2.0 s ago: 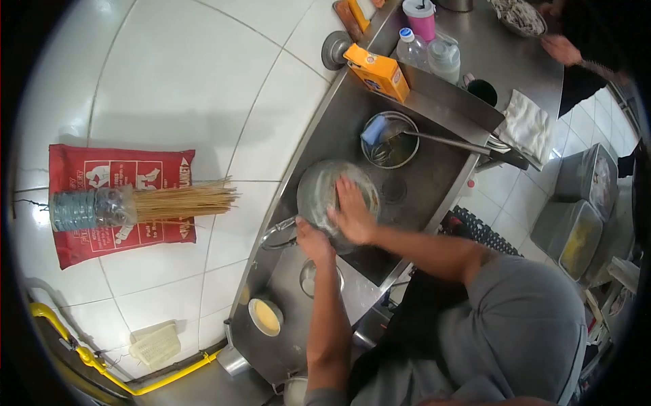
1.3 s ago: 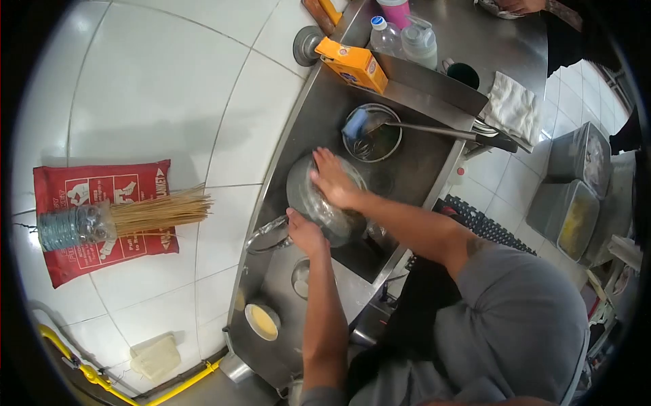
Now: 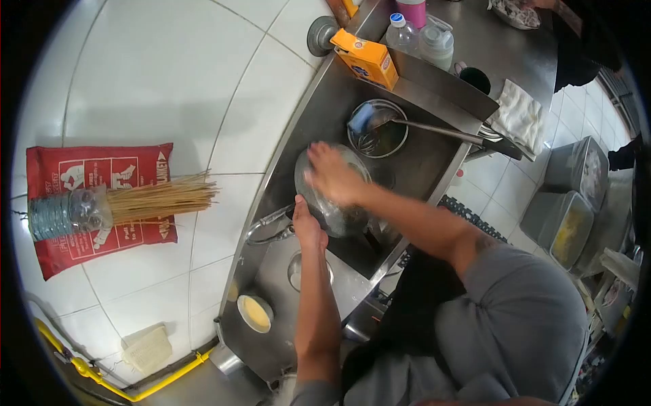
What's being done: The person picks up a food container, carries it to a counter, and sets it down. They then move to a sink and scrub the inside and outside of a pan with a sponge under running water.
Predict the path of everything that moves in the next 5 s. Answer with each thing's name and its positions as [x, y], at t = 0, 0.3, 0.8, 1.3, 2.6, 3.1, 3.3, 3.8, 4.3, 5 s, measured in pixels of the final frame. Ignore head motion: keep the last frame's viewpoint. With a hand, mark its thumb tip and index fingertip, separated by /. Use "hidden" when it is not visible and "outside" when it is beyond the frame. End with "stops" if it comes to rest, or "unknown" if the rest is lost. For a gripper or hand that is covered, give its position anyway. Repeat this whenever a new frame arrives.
round metal pan with black handle: [333, 193] [332, 186] [336, 186] [330, 192] [333, 186] [337, 184] [333, 185] [333, 185] [327, 213] [322, 201]
left hand: [298, 197]/[312, 193] [298, 194]/[311, 188] [298, 194]/[308, 191] [289, 202]/[300, 199] [296, 195]/[310, 187] [293, 198]/[308, 190] [293, 194]/[306, 187] [292, 195]/[304, 189] [287, 247]/[299, 234] [282, 224]/[293, 216]
right hand: [306, 183]/[315, 152] [318, 189]/[328, 161] [325, 132]/[325, 138] [317, 143]/[316, 142] [337, 235]/[342, 203] [304, 207]/[314, 171] [340, 247]/[342, 218] [351, 203]/[362, 178] [336, 165]/[336, 154] [339, 230]/[345, 200]

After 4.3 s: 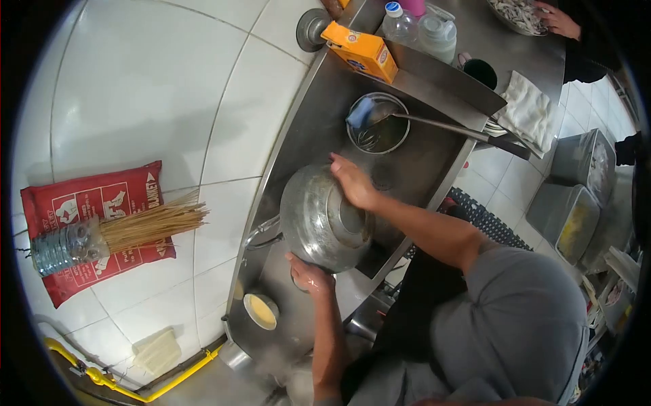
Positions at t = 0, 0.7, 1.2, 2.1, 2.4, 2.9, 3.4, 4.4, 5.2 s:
round metal pan with black handle: [325, 217] [321, 203] [322, 201] [328, 191] [327, 186] [326, 196] [338, 196] [322, 193] [327, 192]
left hand: [286, 254]/[298, 238] [280, 230]/[292, 219] [282, 225]/[295, 217] [290, 212]/[308, 208] [287, 211]/[305, 207] [296, 209]/[312, 205] [312, 220]/[326, 218] [305, 220]/[318, 213] [297, 219]/[306, 211]
right hand: [333, 168]/[334, 155] [338, 234]/[345, 203] [321, 196]/[327, 161] [335, 215]/[340, 180] [327, 233]/[329, 195] [303, 164]/[303, 154] [309, 186]/[302, 173] [302, 204]/[298, 186] [310, 173]/[307, 157]

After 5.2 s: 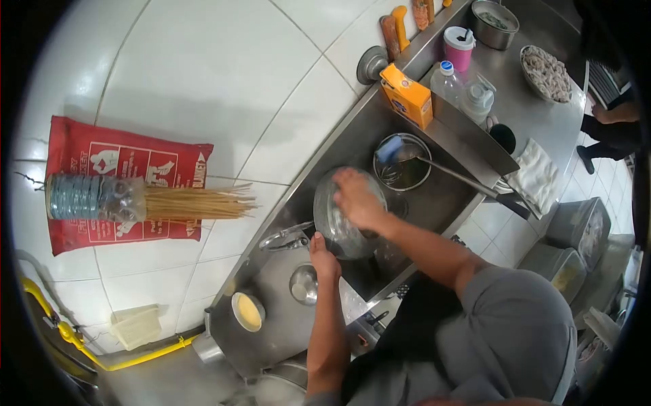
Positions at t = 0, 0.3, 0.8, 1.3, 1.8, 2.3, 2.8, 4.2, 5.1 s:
round metal pan with black handle: [348, 214] [347, 215] [355, 228] [362, 238] [365, 249] [364, 250] [353, 247] [336, 239] [332, 236]
left hand: [315, 233]/[324, 227] [306, 202]/[307, 207] [314, 227]/[319, 238] [318, 258]/[325, 271] [339, 264]/[346, 271] [326, 261]/[344, 260] [319, 269]/[331, 284] [298, 234]/[299, 244] [297, 229]/[298, 244]
right hand: [340, 194]/[340, 179] [349, 169]/[348, 172] [383, 184]/[373, 191] [372, 190]/[361, 191] [361, 221]/[360, 198] [348, 217]/[349, 197] [358, 202]/[355, 194] [351, 213]/[351, 197] [335, 218]/[337, 193]

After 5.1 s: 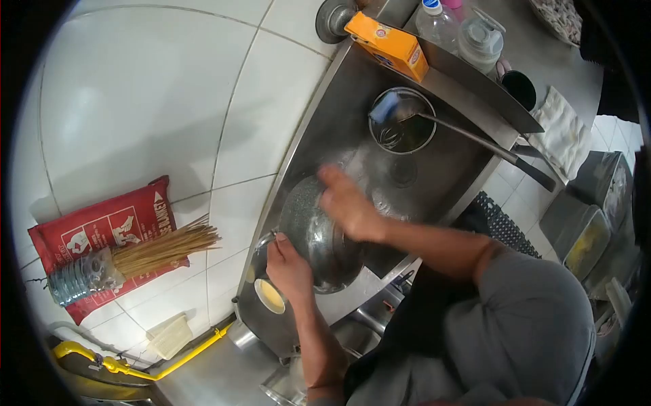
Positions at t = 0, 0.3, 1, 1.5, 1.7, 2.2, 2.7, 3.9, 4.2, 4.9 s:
round metal pan with black handle: [321, 233] [321, 235] [324, 237] [321, 242] [319, 249] [329, 239] [323, 239] [358, 195] [343, 208] [357, 186]
left hand: [280, 236]/[287, 247] [280, 234]/[288, 245] [280, 242]/[287, 253] [273, 251]/[283, 262] [274, 251]/[283, 261] [281, 243]/[288, 253] [290, 242]/[295, 258] [322, 195]/[326, 190] [341, 217]/[341, 207] [299, 180]/[307, 180]
right hand: [321, 214]/[320, 183] [318, 206]/[318, 178] [339, 187]/[338, 174] [352, 212]/[351, 195] [312, 235]/[306, 199] [336, 208]/[326, 184] [333, 216]/[324, 191] [336, 155]/[334, 160] [331, 165]/[328, 173] [404, 158]/[394, 163]

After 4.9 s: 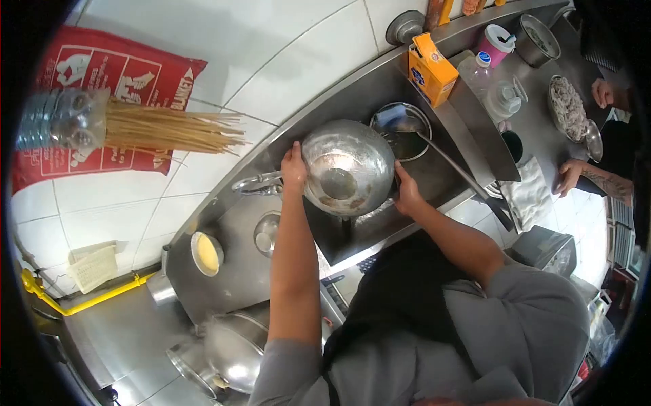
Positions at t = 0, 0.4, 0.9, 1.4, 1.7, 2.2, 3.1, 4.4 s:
round metal pan with black handle: [347, 168] [355, 166] [374, 139] [350, 209] [346, 214] [340, 220] [333, 221] [343, 216]
left hand: [297, 141]/[299, 146] [332, 212]/[336, 208] [358, 224]/[352, 221] [324, 269]/[321, 267] [329, 272]/[324, 267] [323, 267]/[322, 267] [319, 265]/[320, 265] [326, 268]/[322, 264]
right hand: [398, 161]/[384, 163] [401, 171]/[386, 173] [418, 134]/[410, 134] [368, 175]/[365, 160] [345, 234]/[338, 215] [317, 231]/[307, 221] [330, 248]/[316, 233] [320, 185]/[324, 177]

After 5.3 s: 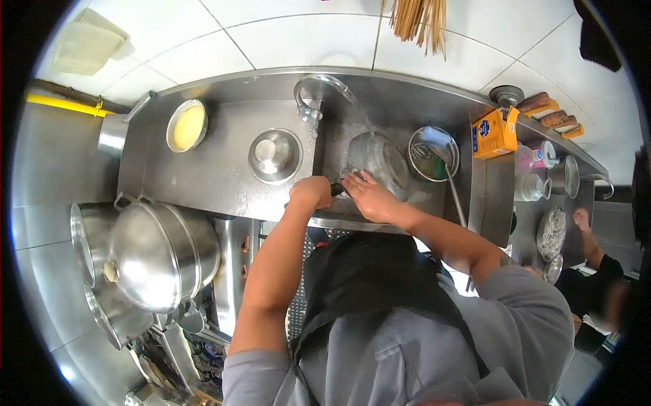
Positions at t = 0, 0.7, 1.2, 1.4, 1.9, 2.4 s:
round metal pan with black handle: [378, 167] [354, 169] [346, 171] [346, 171] [354, 168] [352, 156]
left hand: [325, 204]/[318, 196] [317, 214]/[301, 204] [316, 211]/[301, 202] [321, 211]/[313, 207] [328, 204]/[333, 204] [317, 210]/[316, 213]
right hand: [354, 195]/[344, 177] [347, 197]/[334, 187] [343, 193]/[328, 184] [343, 199]/[329, 190] [356, 196]/[346, 181] [360, 203]/[345, 189]

